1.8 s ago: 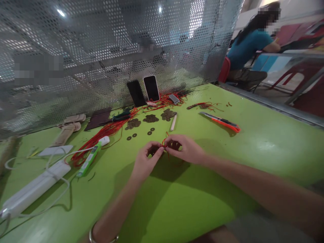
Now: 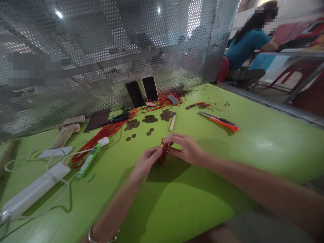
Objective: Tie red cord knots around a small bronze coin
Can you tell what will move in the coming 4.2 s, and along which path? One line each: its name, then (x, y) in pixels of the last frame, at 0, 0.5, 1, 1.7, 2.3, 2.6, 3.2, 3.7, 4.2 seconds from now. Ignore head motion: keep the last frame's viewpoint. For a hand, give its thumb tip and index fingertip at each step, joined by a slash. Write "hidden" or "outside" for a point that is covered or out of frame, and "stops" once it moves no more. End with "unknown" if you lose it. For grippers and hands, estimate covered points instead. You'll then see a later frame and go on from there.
red knotted cord with bronze coin: (164, 150) (163, 147) (158, 148) (153, 144) (154, 144) (153, 145) (154, 144) (157, 145) (161, 146)
left hand: (165, 149)/(165, 157) (164, 149)/(165, 154) (159, 146)/(160, 149) (156, 142)/(156, 144) (155, 143)/(155, 144) (154, 142)/(156, 142) (156, 143)/(156, 143) (160, 146)/(158, 146) (163, 148)/(164, 146)
right hand: (168, 149)/(164, 149) (169, 151)/(162, 147) (167, 157)/(163, 158) (171, 147)/(167, 152) (164, 156)/(156, 155) (164, 158)/(156, 158) (163, 160)/(157, 161) (166, 150)/(162, 150) (163, 149)/(163, 146)

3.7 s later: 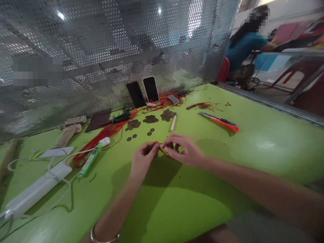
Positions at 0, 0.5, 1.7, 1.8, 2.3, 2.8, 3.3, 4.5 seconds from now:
red knotted cord with bronze coin: (157, 145) (162, 146) (162, 150) (163, 150) (158, 148) (152, 145) (156, 146) (162, 148)
left hand: (160, 146)/(159, 146) (164, 148)/(165, 147) (161, 147)/(163, 147) (162, 148)/(163, 147) (160, 147)/(161, 147) (154, 143)/(155, 144) (158, 145)/(159, 148) (163, 150)/(164, 151)
right hand: (167, 150)/(163, 150) (164, 149)/(163, 146) (167, 161)/(170, 161) (166, 163)/(170, 163) (174, 142)/(169, 140) (184, 150)/(177, 153) (183, 157)/(176, 161) (181, 157)/(179, 153)

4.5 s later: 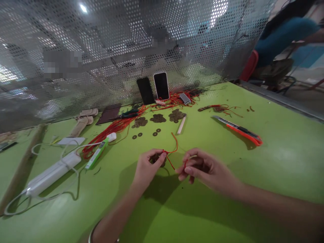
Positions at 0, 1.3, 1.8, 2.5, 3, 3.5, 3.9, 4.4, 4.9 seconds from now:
red knotted cord with bronze coin: (165, 154) (173, 157) (175, 159) (177, 160) (175, 158) (177, 160) (178, 164) (180, 165) (181, 165)
left hand: (167, 155)/(168, 155) (175, 158)/(176, 158) (178, 161)/(178, 162) (179, 162)/(181, 163) (176, 161)/(178, 158) (180, 163)/(180, 162) (179, 169)/(182, 167) (180, 172)/(184, 171) (182, 172)/(184, 169)
right hand: (185, 170)/(183, 164) (181, 167)/(180, 157) (180, 168)/(179, 160) (181, 166)/(179, 160) (180, 167)/(179, 161) (180, 167)/(179, 162) (181, 170)/(178, 168) (183, 170)/(184, 172) (183, 168)/(183, 171)

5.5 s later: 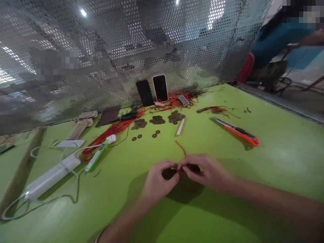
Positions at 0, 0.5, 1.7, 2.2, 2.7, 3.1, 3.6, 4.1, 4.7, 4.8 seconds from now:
red knotted cord with bronze coin: (179, 169) (178, 168) (180, 169) (183, 173) (187, 182) (173, 164) (170, 159) (167, 160) stops
left hand: (179, 172)/(183, 171) (178, 171)/(182, 170) (182, 172)/(183, 174) (184, 176)/(184, 180) (185, 187)/(188, 187) (177, 165)/(177, 169) (173, 158)/(174, 162) (169, 156)/(171, 160) stops
right hand: (186, 170)/(178, 171) (184, 168)/(179, 168) (187, 158)/(179, 153) (186, 156)/(183, 157) (191, 140)/(192, 142) (187, 151)/(184, 140) (183, 166)/(192, 173) (186, 167)/(194, 173) stops

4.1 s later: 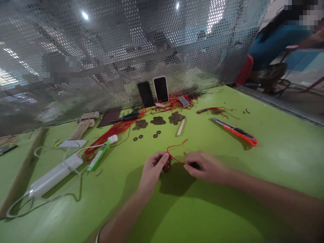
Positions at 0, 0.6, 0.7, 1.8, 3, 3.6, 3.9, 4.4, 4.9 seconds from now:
red knotted cord with bronze coin: (168, 159) (167, 159) (168, 159) (181, 164) (178, 162) (178, 164) (177, 166) (180, 172) (176, 163)
left hand: (170, 155)/(171, 159) (169, 153)/(171, 160) (169, 153)/(171, 160) (183, 167)/(182, 171) (178, 164)/(177, 165) (175, 163)/(179, 165) (177, 165)/(183, 164) (185, 171)/(186, 174) (179, 164)/(179, 167)
right hand: (186, 166)/(194, 171) (186, 166)/(195, 172) (187, 167)/(195, 173) (182, 157)/(181, 162) (181, 166)/(182, 164) (187, 164)/(183, 164) (188, 166)/(181, 165) (186, 169)/(181, 167) (184, 165)/(183, 164)

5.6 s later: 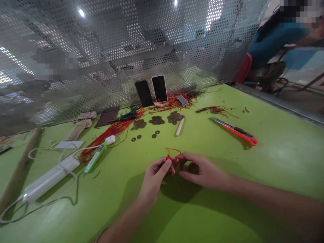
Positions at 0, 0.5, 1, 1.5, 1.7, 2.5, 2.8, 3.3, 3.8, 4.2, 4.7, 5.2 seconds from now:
red knotted cord with bronze coin: (170, 160) (164, 157) (160, 154) (167, 158) (167, 158) (176, 163) (176, 164) (172, 161) (177, 163) (175, 164) (175, 164) (175, 167)
left hand: (171, 161)/(173, 170) (166, 158)/(170, 166) (163, 155)/(165, 159) (169, 159)/(170, 160) (169, 160)/(171, 161) (178, 168)/(182, 163) (180, 169)/(183, 165) (175, 164)/(178, 162) (179, 168)/(183, 166) (179, 168)/(180, 168) (179, 167)/(179, 169) (181, 169)/(179, 175)
right hand: (180, 173)/(173, 167) (181, 177)/(169, 164) (181, 183)/(173, 176) (188, 172)/(183, 169) (189, 165)/(183, 159) (182, 170)/(187, 174) (183, 170)/(188, 174) (180, 174)/(183, 177) (184, 172)/(184, 176) (183, 171)/(184, 177) (181, 170)/(186, 176) (184, 173)/(178, 169)

